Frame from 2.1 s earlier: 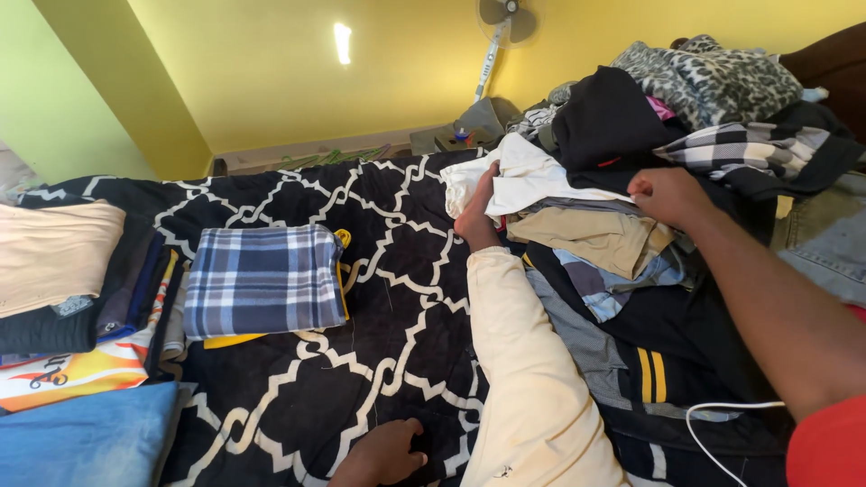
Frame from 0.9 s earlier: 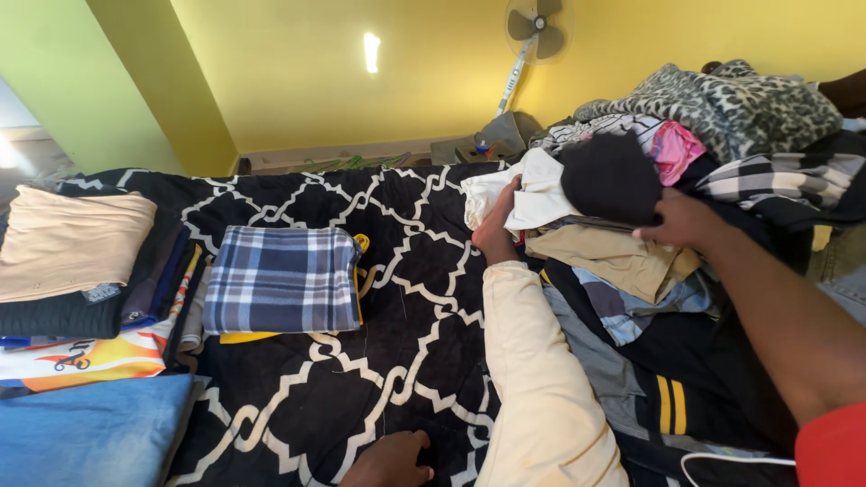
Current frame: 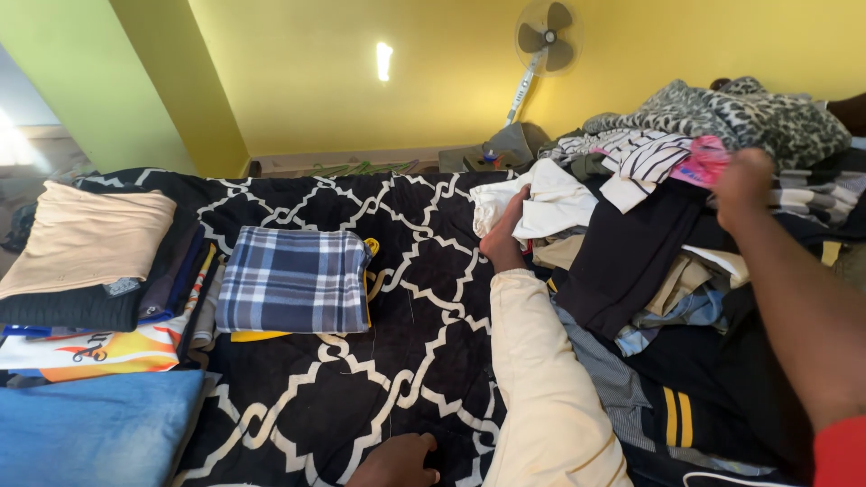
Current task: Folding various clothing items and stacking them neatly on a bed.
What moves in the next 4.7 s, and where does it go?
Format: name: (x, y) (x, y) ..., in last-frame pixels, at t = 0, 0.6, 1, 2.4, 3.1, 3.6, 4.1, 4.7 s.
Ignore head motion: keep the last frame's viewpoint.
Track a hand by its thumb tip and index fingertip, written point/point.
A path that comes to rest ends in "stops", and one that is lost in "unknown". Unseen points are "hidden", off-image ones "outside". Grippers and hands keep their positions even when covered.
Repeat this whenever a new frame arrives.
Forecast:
pink patterned tank top: (704, 161) (737, 102) (437, 352) (432, 379) (375, 421) (393, 416) (391, 447) (393, 437)
left hand: (437, 477)/(433, 446) (430, 478)/(429, 449) (449, 467)/(477, 445) (360, 368)/(373, 342) (386, 362)/(390, 381) (383, 384)/(391, 393) (389, 398)/(397, 401) (390, 394)/(401, 391)
right hand: (741, 162)/(726, 158) outside (597, 161)/(588, 145) (535, 289)/(513, 281) (424, 470)/(398, 458) (449, 322)/(444, 317) (403, 402)/(380, 391) (421, 349)/(424, 350)

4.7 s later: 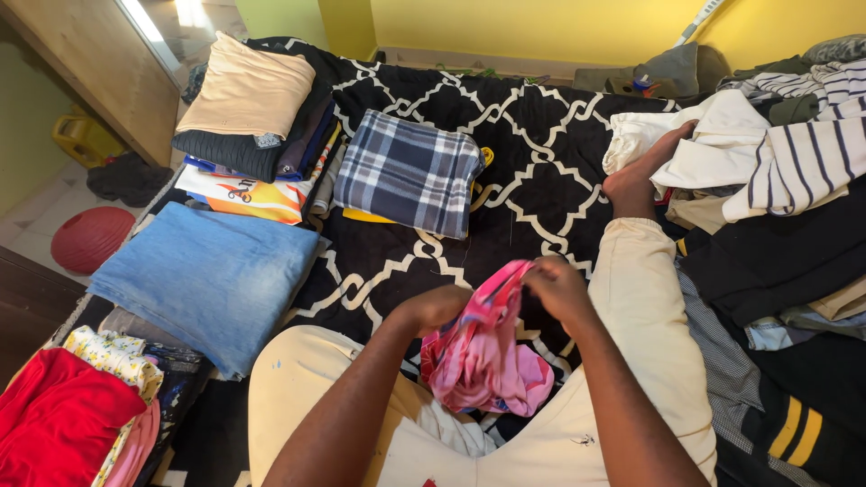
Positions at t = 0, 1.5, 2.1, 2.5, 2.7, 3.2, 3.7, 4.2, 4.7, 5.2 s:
pink patterned tank top: (487, 345) (488, 333) (485, 333) (483, 331) (487, 335) (488, 335) (488, 331) (490, 323) stops
left hand: (480, 306)/(489, 307) (449, 242)/(471, 247) (437, 237)/(457, 225) (448, 243)/(467, 246) (443, 253)/(452, 265) (456, 267)/(467, 258) (461, 273)/(467, 234) (454, 272)/(444, 212) (458, 269)/(448, 208) (436, 257)/(442, 211)
right hand: (521, 274)/(523, 275) (557, 247)/(556, 264) (522, 266)/(519, 282) (513, 278)/(511, 274) (530, 267)/(532, 261) (548, 260)/(548, 240) (554, 259)/(556, 244) (546, 274)/(554, 242) (545, 266)/(548, 252) (573, 259)/(559, 252)

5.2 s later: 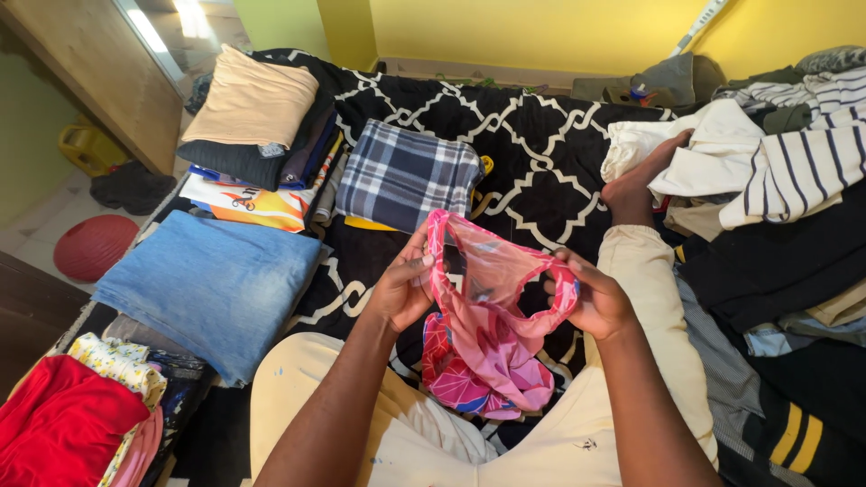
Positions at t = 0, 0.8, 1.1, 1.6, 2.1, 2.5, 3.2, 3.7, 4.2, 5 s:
pink patterned tank top: (491, 325) (515, 307) (535, 304) (588, 146) (640, 162) (619, 217) (592, 271) (589, 285) (560, 297) (437, 303)
left hand: (435, 260)/(441, 216) (443, 261)/(447, 192) (466, 247)/(446, 134) outside outside outside (547, 292)/(548, 260) (489, 238)/(463, 255) (434, 246)/(452, 213) (413, 273)/(417, 261)
right hand: (569, 263)/(556, 256) (647, 247)/(666, 214) (706, 251)/(730, 208) outside outside outside (696, 116)/(703, 94) (765, 92)/(785, 74) (662, 153)/(679, 118) (468, 391)/(456, 371)

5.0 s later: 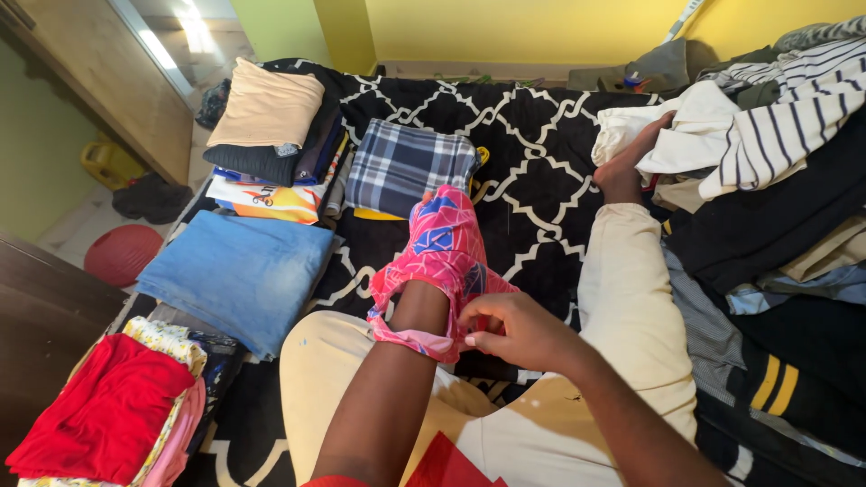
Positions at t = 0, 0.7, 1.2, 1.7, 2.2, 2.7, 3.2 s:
pink patterned tank top: (440, 271) (452, 256) (547, 168) (529, 255) (502, 220) (495, 282) (494, 293)
left hand: (418, 248)/(421, 237) (402, 137)/(398, 134) (375, 93)/(390, 77) (383, 168)/(390, 156) (471, 182)/(469, 177) (478, 300)/(462, 272) (476, 315)/(455, 291)
right hand: (468, 338)/(457, 324) (549, 270)/(548, 262) (763, 87)/(771, 62) (718, 165)/(695, 138) (550, 186)/(535, 160) (521, 302)/(520, 274) (510, 346)/(503, 322)

